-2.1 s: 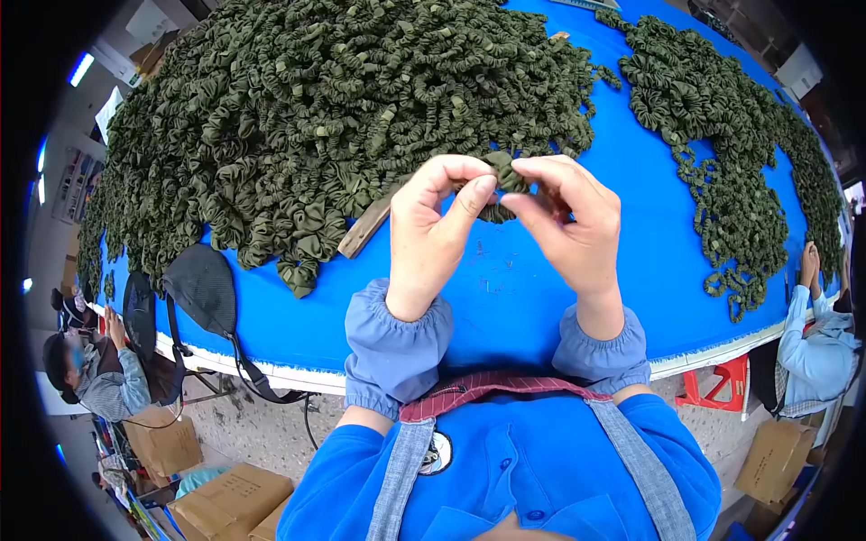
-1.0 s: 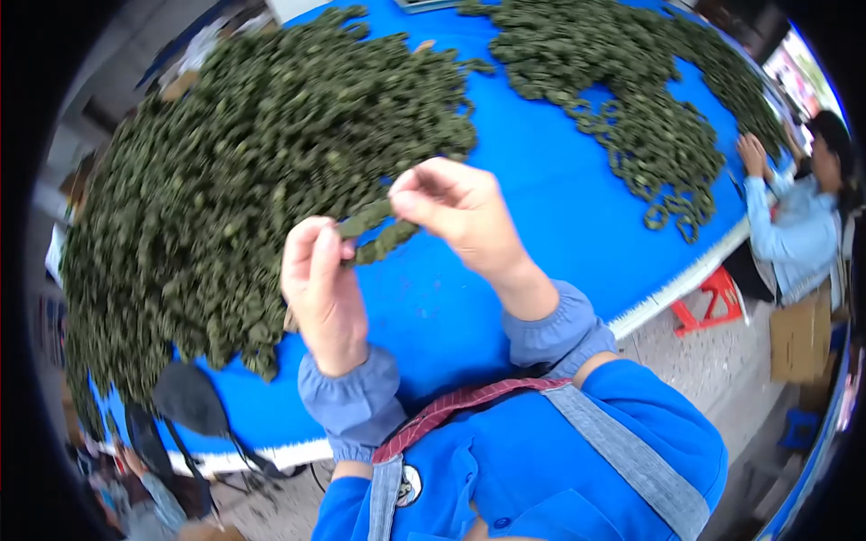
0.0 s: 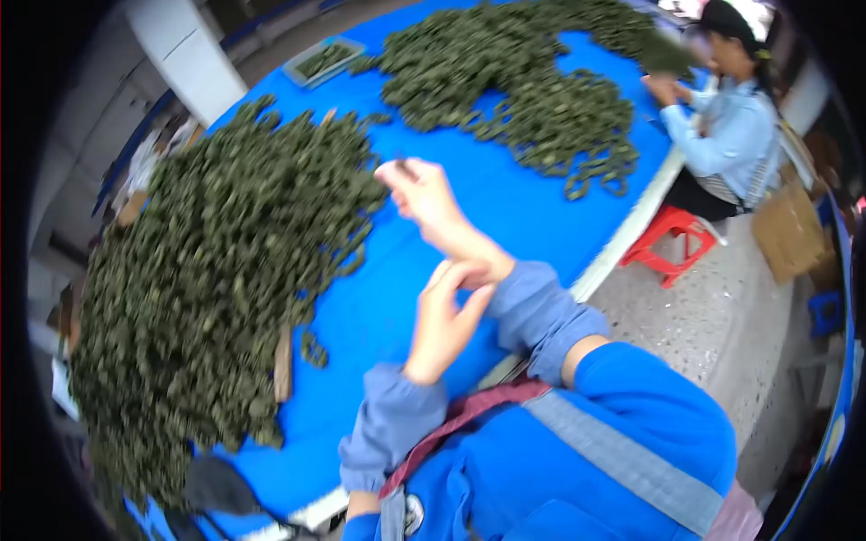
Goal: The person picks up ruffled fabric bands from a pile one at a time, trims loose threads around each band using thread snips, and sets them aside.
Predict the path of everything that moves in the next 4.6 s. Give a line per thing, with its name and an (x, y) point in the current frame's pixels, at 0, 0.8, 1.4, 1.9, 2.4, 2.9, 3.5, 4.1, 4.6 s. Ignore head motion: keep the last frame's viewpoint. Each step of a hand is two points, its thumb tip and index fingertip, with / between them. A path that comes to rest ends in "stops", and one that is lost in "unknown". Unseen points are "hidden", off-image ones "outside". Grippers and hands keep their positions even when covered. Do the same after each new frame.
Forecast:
thread snips: (406, 170) hidden hidden hidden (293, 75) (220, 453) (201, 494) (251, 368) (327, 247)
left hand: (485, 291)/(485, 273) (393, 266)/(388, 265) (528, 262)/(516, 236) (596, 335)/(594, 339) (508, 290)/(488, 275) (167, 234)/(168, 237) (111, 281)/(109, 285) (157, 275)/(156, 269) (215, 303)/(214, 288)
right hand: (390, 170)/(385, 174) (357, 203)/(356, 206) (379, 63)/(383, 68) (385, 23)/(384, 27) (246, 26)/(241, 35) (213, 452)/(197, 449) (207, 494)/(191, 496) (302, 456)/(298, 458) (292, 268)/(284, 255)

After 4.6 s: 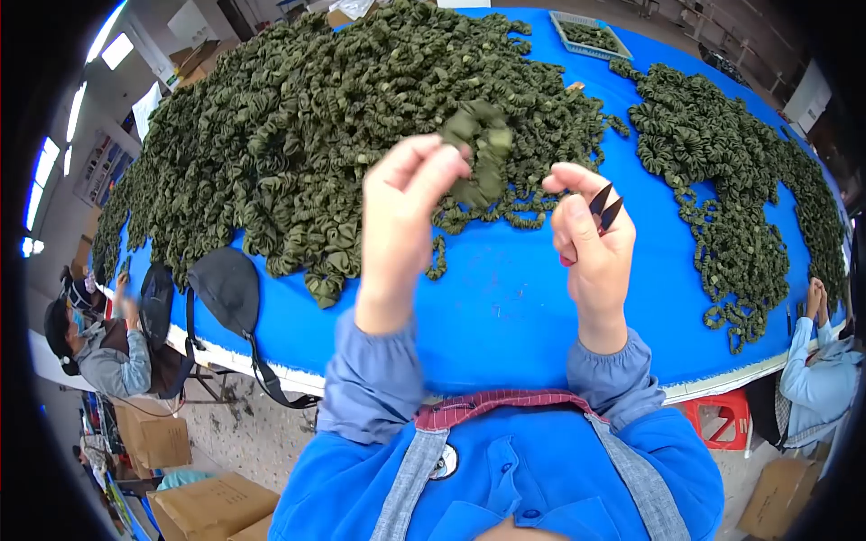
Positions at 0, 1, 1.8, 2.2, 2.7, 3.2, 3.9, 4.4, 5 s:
thread snips: (599, 216) (577, 238) (526, 210) (578, 191) (569, 248) (544, 211) (533, 210) (545, 236) (556, 214)
green ruffled fabric band: (476, 151) (513, 195) (521, 205) (526, 210) (537, 219) (512, 216) (516, 219) (514, 209) (746, 283)
left hand: (452, 159)/(459, 146) (481, 208)/(490, 191) unknown
right hand: (554, 202)/(551, 183) (544, 224)/(542, 191) (515, 223)/(522, 190) (559, 198)/(559, 177) (535, 224)/(545, 205) (521, 235)/(526, 203) (526, 223)/(535, 193) (523, 231)/(525, 204) (744, 266)/(746, 272)

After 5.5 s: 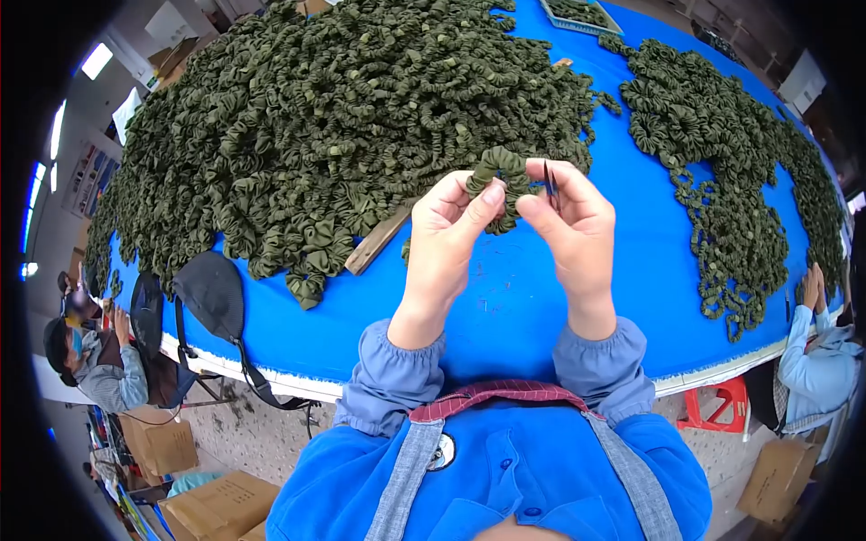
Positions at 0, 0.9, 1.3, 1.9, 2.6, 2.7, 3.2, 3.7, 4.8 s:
thread snips: (551, 188) (594, 184) (589, 198) (585, 204) (554, 193) (562, 192) (587, 191) (579, 196) (566, 187)
green ruffled fabric band: (501, 187) (526, 196) (523, 199) (519, 202) (488, 174) (491, 176) (509, 173) (500, 181) (497, 195)
left hand: (492, 194)/(497, 178) (482, 201)/(500, 183) (490, 209)/(507, 198) (498, 219)/(507, 198) (463, 192)/(475, 163) (466, 194)/(479, 165) (456, 190)/(453, 163) (490, 210)/(483, 178) (508, 221)/(514, 200)
right hand: (527, 199)/(532, 166) (559, 188)/(566, 169) (546, 196)/(555, 172) (542, 203)/(552, 178) (524, 201)/(525, 181) (528, 199)/(531, 179) (546, 193)/(554, 170) (540, 200)/(546, 177) (539, 187)/(534, 175)

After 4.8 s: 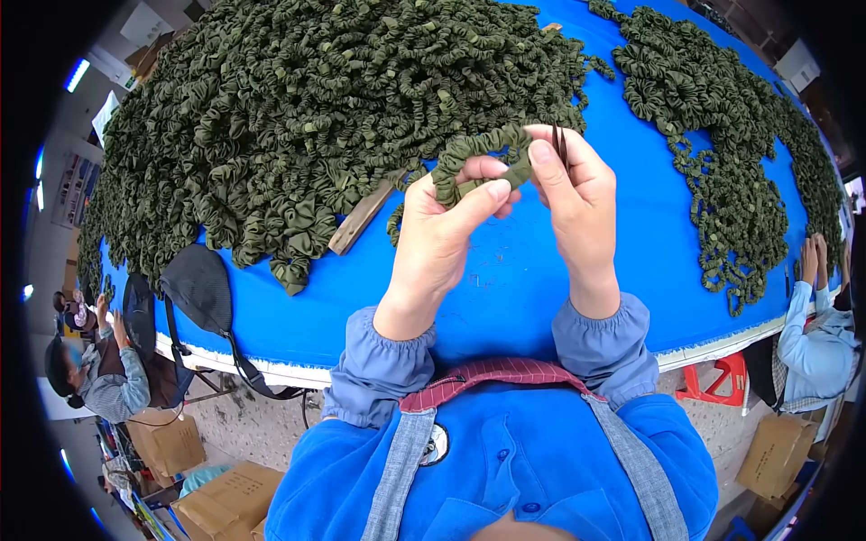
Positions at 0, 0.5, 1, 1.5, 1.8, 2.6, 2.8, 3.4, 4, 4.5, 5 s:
thread snips: (560, 151) (504, 161) (506, 162) (585, 147) (568, 170) (552, 155) (538, 159) (525, 163) (504, 166) (533, 156) (643, 151)
green ruffled fabric band: (483, 162) (448, 151) (456, 152) (468, 150) (498, 170) (506, 190) (502, 192) (475, 182) (479, 184) (485, 182) (564, 129)
left hand: (496, 190)/(502, 168) (464, 169)/(464, 150) (471, 175)/(469, 156) (470, 175)/(475, 158) (492, 189)/(503, 174) (497, 200)/(505, 180) (495, 196)/(504, 174) (473, 174)/(476, 150) (479, 181)/(480, 156) (474, 180)/(475, 150) (472, 168)/(482, 139)
right hand: (530, 152)/(524, 140) (495, 183)/(512, 151) (495, 177)/(507, 154) (548, 151)/(560, 123) (531, 170)/(527, 146) (525, 158)/(520, 165) (511, 160)/(508, 175) (503, 183)/(507, 146) (498, 184)/(500, 148) (509, 176)/(517, 141) (577, 159)/(582, 134)

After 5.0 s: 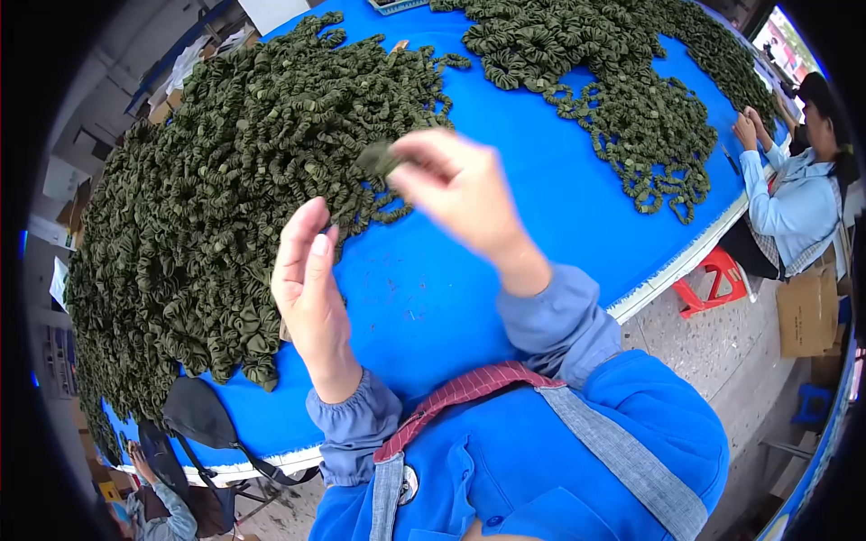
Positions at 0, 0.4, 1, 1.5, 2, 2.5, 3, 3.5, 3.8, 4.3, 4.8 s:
thread snips: (457, 139) (536, 97) (625, 63) (359, 212) (377, 218) (368, 209) (366, 228) (349, 231) (371, 204) (385, 185) (369, 229)
green ruffled fabric band: (306, 304) (306, 304) (289, 304) (296, 250) (328, 258) (326, 259) (304, 252) (313, 252) (315, 240) (340, 238) (339, 247)
left hand: (319, 238)/(320, 209) (254, 276)/(246, 267) (284, 261)/(277, 245) (311, 261)/(300, 246) (323, 260)/(331, 248) (334, 262)/(327, 238) (336, 260)/(322, 241) (343, 261)/(330, 242) (333, 261)/(323, 241) (338, 252)/(330, 234) (334, 255)/(329, 242)
right hand: (407, 179)/(401, 154) (631, 87)/(639, 88) (598, 58)/(593, 50) (341, 247)/(325, 214) (354, 242)/(335, 214) (345, 231)/(337, 222) (354, 249)/(343, 220) (355, 240)/(343, 214) (352, 220)/(342, 192) (356, 214)/(347, 195) (356, 222)/(342, 211)

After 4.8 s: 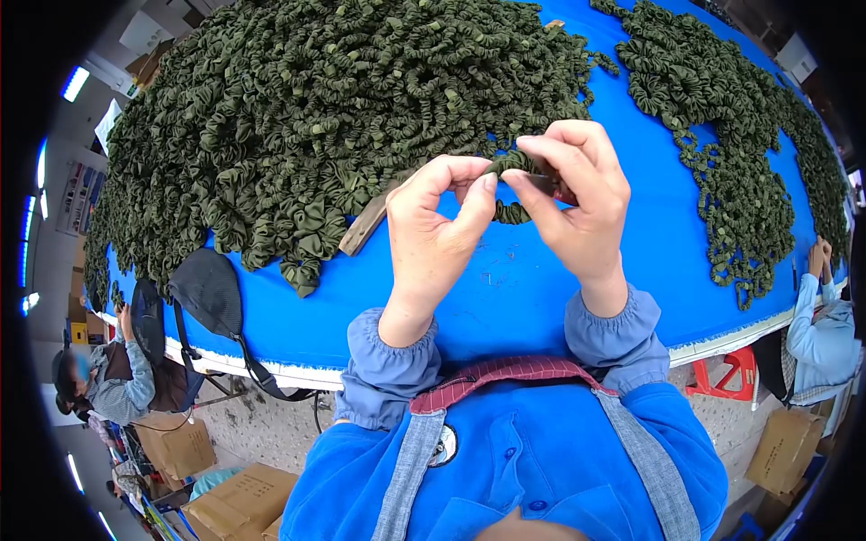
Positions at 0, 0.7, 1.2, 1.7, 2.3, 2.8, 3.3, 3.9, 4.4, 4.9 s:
thread snips: (544, 183) (514, 167) (517, 171) (517, 165) (522, 174) (523, 167) (563, 170) (551, 148) (531, 162) (517, 162)
green ruffled fabric band: (513, 185) (479, 181) (476, 183) (480, 184) (481, 184) (485, 181) (505, 170) (524, 187) (497, 168) (497, 172)
left hand: (487, 190)/(487, 174) (469, 181)/(464, 166) (477, 185)/(473, 168) (478, 188)/(473, 170) (481, 186)/(476, 169) (482, 182)/(478, 169) (482, 179)/(474, 158) (511, 190)/(517, 177) (485, 169)/(489, 153) (495, 174)/(497, 162)
right hand: (529, 169)/(528, 151) (500, 201)/(504, 177) (504, 183)/(515, 160) (505, 178)/(517, 157) (504, 183)/(513, 161) (508, 178)/(515, 160) (524, 162)/(534, 141) (529, 154)/(522, 142) (514, 177)/(518, 143) (511, 177)/(512, 149)

